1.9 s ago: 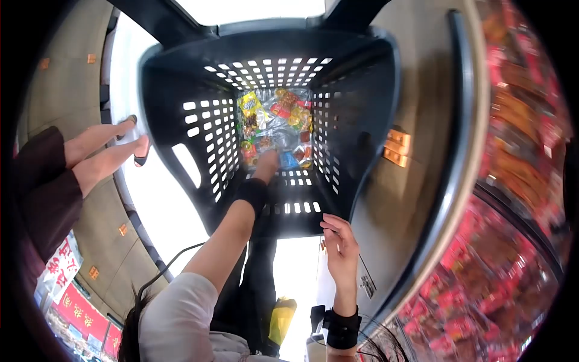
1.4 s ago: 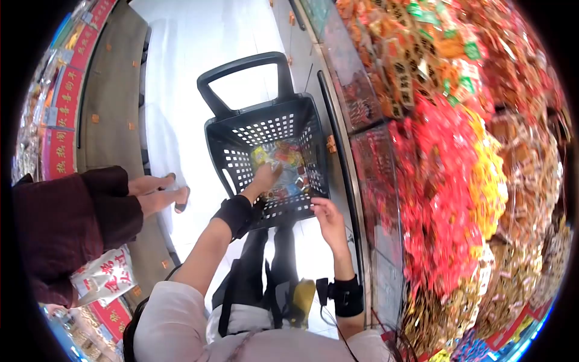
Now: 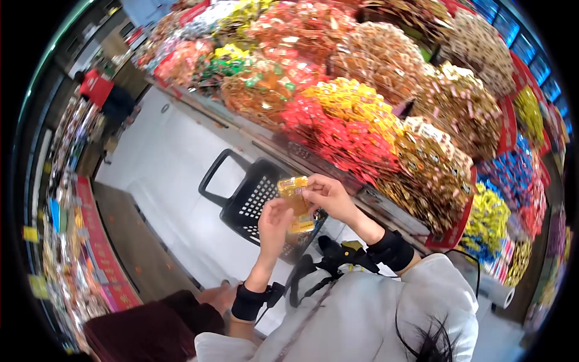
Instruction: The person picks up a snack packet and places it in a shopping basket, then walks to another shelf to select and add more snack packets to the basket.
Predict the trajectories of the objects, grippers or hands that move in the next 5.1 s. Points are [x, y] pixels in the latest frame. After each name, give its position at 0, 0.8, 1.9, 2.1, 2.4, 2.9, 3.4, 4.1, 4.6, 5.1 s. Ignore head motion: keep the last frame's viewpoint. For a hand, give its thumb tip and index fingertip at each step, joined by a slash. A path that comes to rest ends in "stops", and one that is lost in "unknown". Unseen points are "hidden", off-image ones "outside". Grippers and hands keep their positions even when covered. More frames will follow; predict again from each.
yellow snack packet: [297, 204] [305, 251] [312, 263] [342, 242] [368, 221] [420, 179] [430, 168] [424, 122] [413, 91] [379, 97]
left hand: [291, 212]/[285, 202] [298, 250]/[296, 240] [300, 262]/[302, 251] [302, 241]/[307, 233] [323, 223]/[327, 215] [364, 136]/[366, 130] [366, 115]/[369, 113] [358, 122]/[363, 122] [366, 112]/[368, 109] [358, 116]/[359, 114]
right hand: [306, 193]/[303, 190] [314, 244]/[313, 236] [324, 260]/[325, 250] [357, 239]/[359, 229] [385, 217]/[385, 209] [434, 181]/[435, 176] [441, 171]/[443, 167] [428, 129]/[430, 128] [417, 94]/[420, 95] [385, 97]/[389, 97]

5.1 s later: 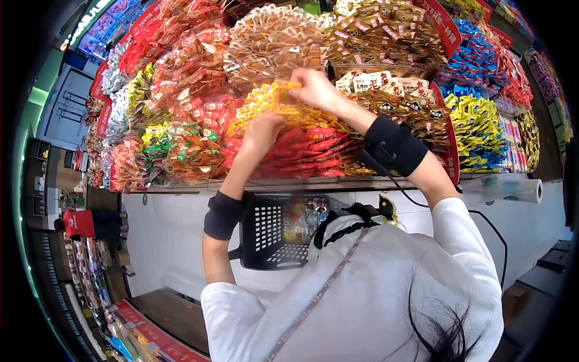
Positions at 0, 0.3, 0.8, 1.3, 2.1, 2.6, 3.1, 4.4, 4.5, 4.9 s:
yellow snack packet: [287, 96] [281, 108] [302, 99] [306, 103] [316, 87] [338, 133] [343, 140] [352, 148] [350, 147] [336, 84]
left hand: [282, 126]/[282, 123] [282, 126]/[284, 123] [281, 124]/[282, 121] [283, 114]/[283, 112] [282, 114]/[281, 109] [324, 137]/[325, 124] [333, 147]/[327, 144] [344, 163]/[339, 160] [340, 161]/[337, 156] [302, 111]/[302, 102]
right hand: [292, 91]/[296, 87] [288, 110]/[289, 107] [306, 100]/[306, 99] [317, 110]/[317, 106] [329, 77]/[331, 73] [364, 110]/[360, 113] [370, 127]/[369, 122] [362, 131]/[358, 127] [360, 132]/[357, 126] [346, 80]/[345, 73]

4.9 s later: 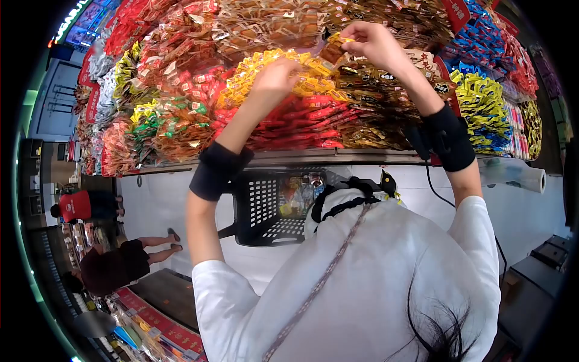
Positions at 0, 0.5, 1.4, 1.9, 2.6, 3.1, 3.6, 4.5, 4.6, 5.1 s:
yellow snack packet: [335, 49] [321, 51] [309, 67] [305, 63] hidden hidden hidden hidden hidden hidden
left hand: [297, 78]/[297, 68] [303, 81]/[301, 72] [299, 83]/[300, 82] [298, 80]/[297, 74] [257, 137]/[249, 121] [277, 158]/[272, 143] [296, 217]/[289, 205] [233, 244]/[223, 239] [217, 236]/[206, 231] [199, 213]/[197, 206]
right hand: [345, 45]/[345, 37] [330, 44]/[330, 36] [312, 72]/[310, 64] [309, 63]/[309, 54] [326, 108]/[320, 96] [342, 147]/[337, 137] [382, 220]/[380, 210] [351, 262]/[349, 257] [341, 259]/[339, 254] [303, 250]/[303, 246]

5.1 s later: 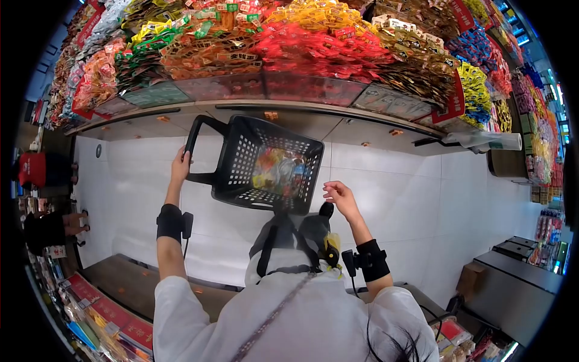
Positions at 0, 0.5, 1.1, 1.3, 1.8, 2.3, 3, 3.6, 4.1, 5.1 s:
black wheeled shopping basket: [269, 165] [283, 167] [316, 164] [322, 164] stops
left hand: [188, 152]/[186, 144] [207, 160]/[207, 154] [261, 163]/[258, 158] [271, 160]/[268, 156] [281, 159]/[273, 155] [321, 184]/[315, 175] [311, 200]/[305, 193] [305, 198]/[300, 193] [317, 195]/[311, 190] [318, 190]/[314, 186]
right hand: [328, 188]/[325, 186] [327, 187]/[323, 186] [395, 186]/[382, 181] [409, 190]/[397, 184] [409, 185]/[399, 183] [384, 197]/[377, 197] [368, 203]/[362, 204] [360, 199]/[354, 200] [369, 190]/[363, 192] [334, 177]/[335, 179]

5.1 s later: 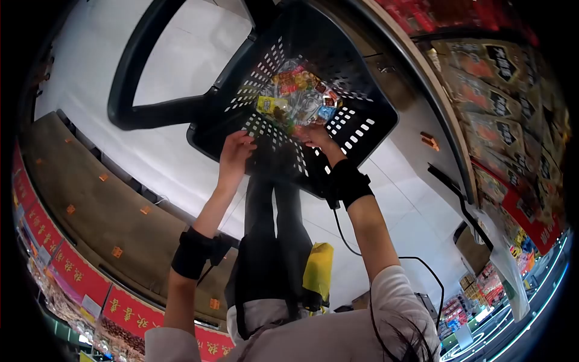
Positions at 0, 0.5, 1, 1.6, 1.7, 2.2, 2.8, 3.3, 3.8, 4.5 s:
white and red spicy meat snack packet: hidden hidden [285, 112] [279, 113] [280, 112] [299, 104] hidden hidden hidden hidden
left hand: [246, 145]/[246, 133] [252, 121]/[256, 112] [249, 119]/[252, 109] [246, 120]/[251, 106] [246, 122]/[251, 106] [263, 162]/[270, 138] unknown
right hand: [300, 129]/[300, 132] [294, 114]/[297, 114] [289, 109]/[292, 103] [283, 112]/[285, 111] [283, 111]/[284, 111] [302, 110]/[306, 110] [452, 342]/[455, 343] unknown

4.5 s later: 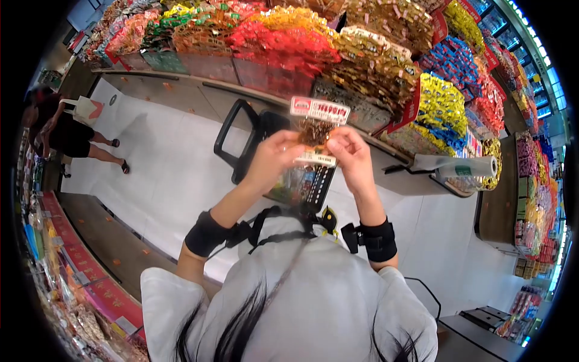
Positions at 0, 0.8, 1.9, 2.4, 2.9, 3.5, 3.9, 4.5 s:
black wheeled shopping basket: [285, 163] [285, 163] [287, 163] [300, 171] [336, 192] [376, 211] [401, 223] [433, 229]
white and red spicy meat snack packet: [316, 132] [313, 141] [350, 162] [372, 178] [422, 225] [460, 267] [480, 266] [495, 261]
left hand: [301, 147]/[304, 138] [298, 146]/[298, 140] [231, 127]/[229, 116] [250, 142]/[249, 126] [310, 187]/[311, 167] [385, 238]/[389, 230] [421, 253]/[423, 250] [458, 256]/[460, 253]
right hand: [331, 141]/[331, 133] [327, 149]/[329, 148] [358, 174]/[359, 173] [378, 190]/[379, 189] [423, 235]/[424, 234] [457, 274]/[457, 273] [476, 273]/[476, 273] [492, 269]/[491, 268]

